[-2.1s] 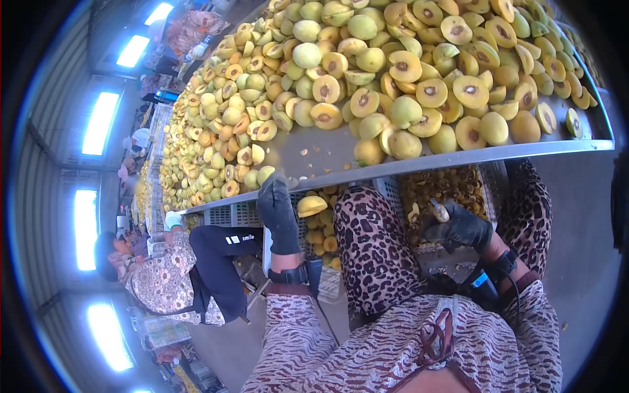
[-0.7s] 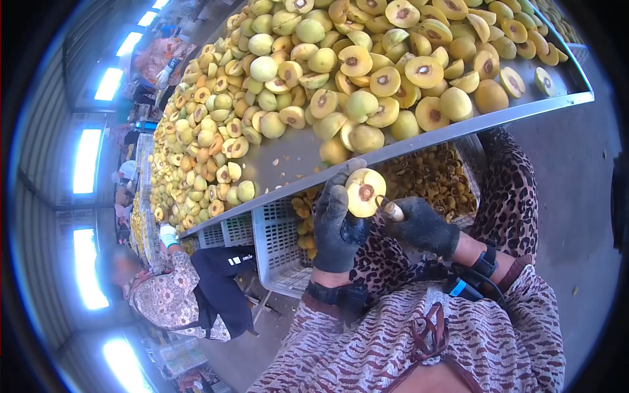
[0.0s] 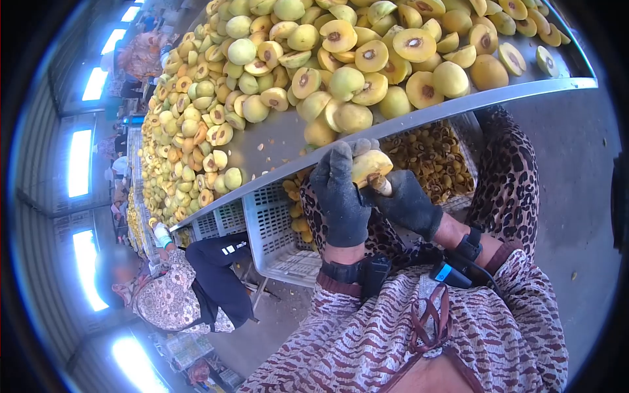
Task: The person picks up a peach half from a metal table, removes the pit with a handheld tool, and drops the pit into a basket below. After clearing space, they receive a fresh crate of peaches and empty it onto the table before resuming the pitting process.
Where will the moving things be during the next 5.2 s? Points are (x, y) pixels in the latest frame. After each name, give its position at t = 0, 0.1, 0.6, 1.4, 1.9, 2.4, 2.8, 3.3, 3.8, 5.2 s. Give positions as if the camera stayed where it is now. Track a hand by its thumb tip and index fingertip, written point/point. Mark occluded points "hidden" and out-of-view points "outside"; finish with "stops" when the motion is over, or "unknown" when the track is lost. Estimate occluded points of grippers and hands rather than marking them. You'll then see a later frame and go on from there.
pitting tool with wooden handle: (381, 184) (383, 183) (397, 183) (422, 185) (407, 166) (413, 163) (419, 152) (405, 162) (404, 150) hidden
yellow peach half: (371, 167) (376, 165) (392, 174) (447, 164) (275, 205) hidden hidden hidden hidden hidden
yellow peach half: hidden hidden hidden hidden hidden (282, 108) (387, 165) (384, 153) (393, 140) (408, 182)
left hand: (333, 147)/(361, 144) (344, 143)/(367, 142) (352, 135)/(382, 142) (415, 126)/(435, 137) (233, 187)/(251, 175) (273, 101)/(286, 96) (354, 149)/(377, 133) (369, 144)/(385, 129) (379, 135)/(379, 110) (377, 141)/(403, 164)
right hand: (362, 183)/(366, 189) (364, 184)/(366, 185) (373, 183)/(372, 177) (417, 214)/(394, 189) (392, 191)/(391, 190) (393, 186)/(392, 187) (393, 176)/(387, 156) (405, 178)/(402, 164) (398, 161)/(396, 163) (401, 209)/(388, 215)

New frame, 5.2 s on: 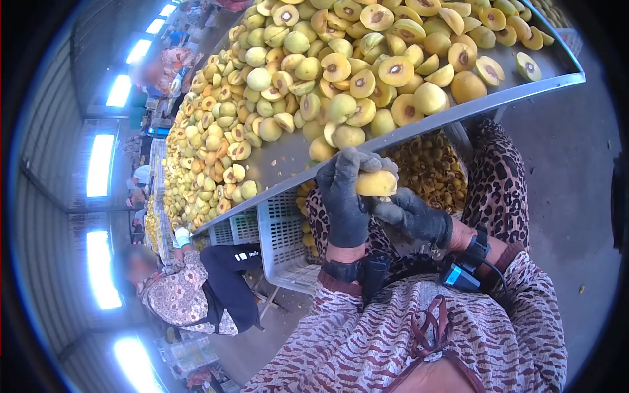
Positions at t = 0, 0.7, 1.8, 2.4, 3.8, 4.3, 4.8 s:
pitting tool with wooden handle: hidden hidden (361, 177) (360, 182) (384, 188) (384, 158) (388, 173)
yellow peach half: (375, 184) (329, 211) hidden hidden hidden hidden hidden
yellow peach half: (284, 121) (284, 121) (335, 162) (343, 171) hidden hidden hidden
yellow-green peach half: (311, 106) (311, 106) (311, 106) (311, 106) (311, 106) (318, 117) (354, 170)
left hand: (347, 152)/(372, 170) (290, 187)/(322, 195) (319, 162)/(330, 141) (310, 165)/(342, 150) (265, 154)/(263, 150) (326, 120)/(315, 105) (343, 166)/(351, 154)
right hand: (377, 210)/(368, 216) (345, 251)/(331, 236) (354, 191)/(358, 177) (353, 193)/(362, 188) (381, 202)/(390, 198) (377, 174)/(376, 174) (383, 187)/(384, 181)

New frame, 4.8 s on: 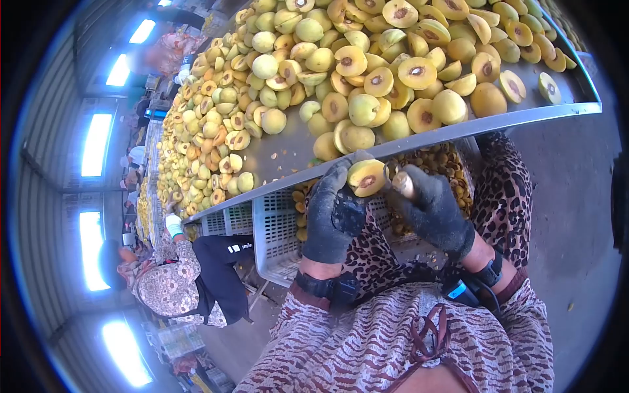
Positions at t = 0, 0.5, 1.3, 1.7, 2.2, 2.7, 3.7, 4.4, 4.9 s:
pitting tool with wooden handle: (401, 183) (392, 186) (405, 190) (353, 217) (348, 220) (329, 221) (360, 220) (335, 233) (317, 242)
yellow-green peach half: (367, 178) (379, 169) (373, 182) (352, 211) (316, 207) (317, 213) (342, 208) (340, 221) (298, 214)
left hand: (355, 173)/(363, 159) (391, 169)/(376, 152) (347, 186)/(368, 163) (320, 195)/(360, 186) (290, 208)/(317, 191) (280, 210)/(307, 188) (300, 190)/(336, 188) (291, 181)/(339, 200) (253, 189)/(285, 197)
right hand: (394, 197)/(395, 191) (382, 197)/(379, 191) (390, 209)/(391, 200) (351, 221)/(335, 196) (340, 236)/(353, 229) (326, 239)/(335, 228) (354, 233)/(353, 216) (346, 240)/(360, 243) (316, 263)/(324, 257)

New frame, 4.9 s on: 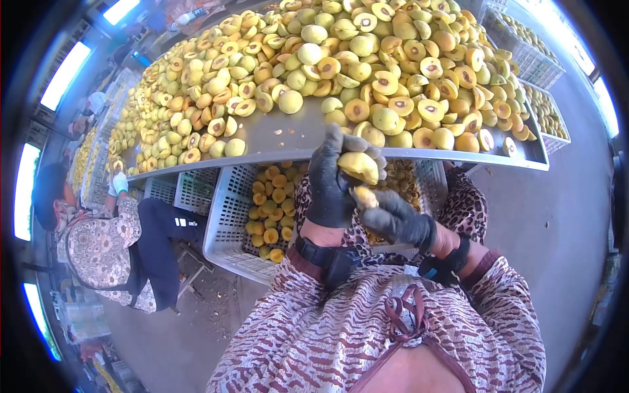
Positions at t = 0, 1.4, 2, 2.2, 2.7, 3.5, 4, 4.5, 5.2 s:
pitting tool with wooden handle: (363, 197) (383, 169) (390, 180) (390, 173) (383, 187) (400, 208) (408, 181) (405, 164) (398, 206)
yellow-green peach half: (290, 101) (365, 160) (380, 162) (382, 161) (384, 167) hidden hidden hidden hidden
greenish peach half: (331, 104) (331, 104) (331, 104) (331, 104) (331, 104) (331, 104) (338, 107) (403, 146) hidden
left hand: (328, 131)/(357, 148) (341, 144)/(366, 137) (355, 140)/(378, 142) (358, 142)/(381, 143) (356, 140)/(383, 151) (274, 119)/(278, 127) (330, 100)/(338, 95) (383, 127)/(403, 128) (288, 119)/(291, 126)
right hand: (364, 213)/(358, 216) (376, 183)/(380, 179) (374, 189)/(374, 188) (374, 179)/(376, 176) (368, 195)/(368, 184) (397, 211)/(404, 211) (395, 197)/(400, 201) (392, 165)/(392, 169) (396, 208)/(404, 213)

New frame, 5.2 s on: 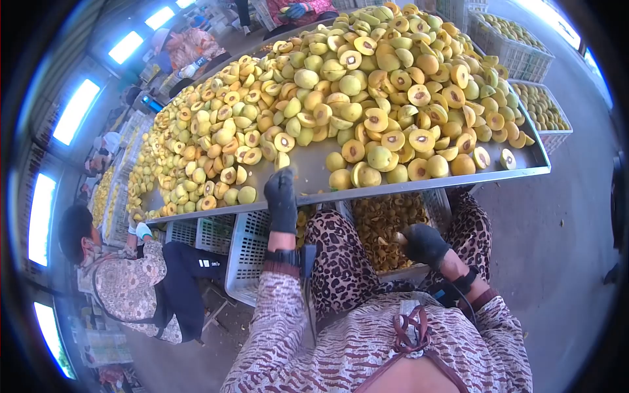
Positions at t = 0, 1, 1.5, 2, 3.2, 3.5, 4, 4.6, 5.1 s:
pitting tool with wooden handle: (399, 238) (393, 201) (391, 218) (396, 227) (374, 220) (382, 222) (384, 216) (387, 216) (395, 210)
yellow-green peach half: (335, 161) (381, 193) (388, 201) hidden (298, 181) stops
orange-yellow peach half: (340, 179) (340, 179) (340, 179) (340, 179) (362, 209) (372, 207) (380, 198) (383, 199) (398, 193)
left hand: (289, 169)/(293, 174) (362, 183)/(382, 176) (367, 177)/(389, 188) (313, 181)/(304, 174) (341, 192)/(367, 189) (350, 186)/(375, 192) (354, 173)/(372, 180) (362, 173)/(380, 184) (373, 181)/(387, 178)
right hand: (396, 240)/(406, 244) (384, 210)/(384, 210) (375, 224)/(373, 216) (394, 233)/(401, 237) (369, 229)/(372, 230) (368, 235)/(368, 231) (364, 219)/(365, 216) (373, 223)/(375, 219) (382, 214)/(384, 216)

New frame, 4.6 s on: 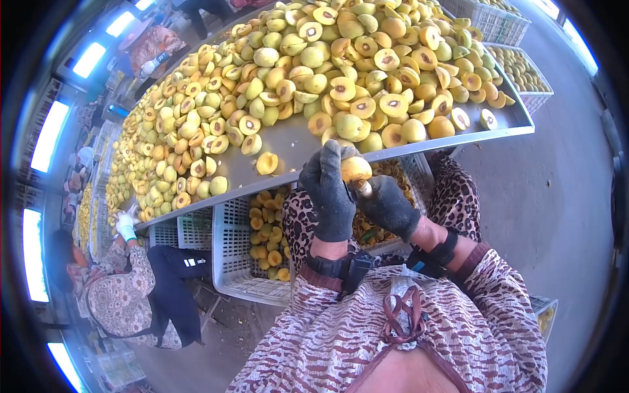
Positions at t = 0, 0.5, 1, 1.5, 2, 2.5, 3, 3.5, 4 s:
pitting tool with wooden handle: (364, 188) (371, 181) (378, 193) (382, 191) (382, 185) (377, 201) (367, 214) (364, 210) (363, 207)
orange-yellow peach half: (356, 170) (369, 163) (390, 168) (384, 170) (381, 168) (377, 181) (379, 191) (352, 202) hidden
left hand: (329, 145)/(350, 154) (342, 151)/(357, 147) (376, 148)/(383, 153) (366, 145)/(384, 152) (366, 145)/(380, 146) (361, 151)/(377, 160) (341, 164)/(374, 168) (329, 179)/(365, 192) (261, 163)/(253, 163)
right hand: (349, 197)/(352, 193) (358, 187)/(360, 189) (359, 204)/(356, 201) (365, 204)/(363, 198) (366, 196)/(360, 193) (355, 208)/(347, 196) (346, 217)/(338, 197) (343, 239)/(323, 219) (362, 218)/(366, 218)

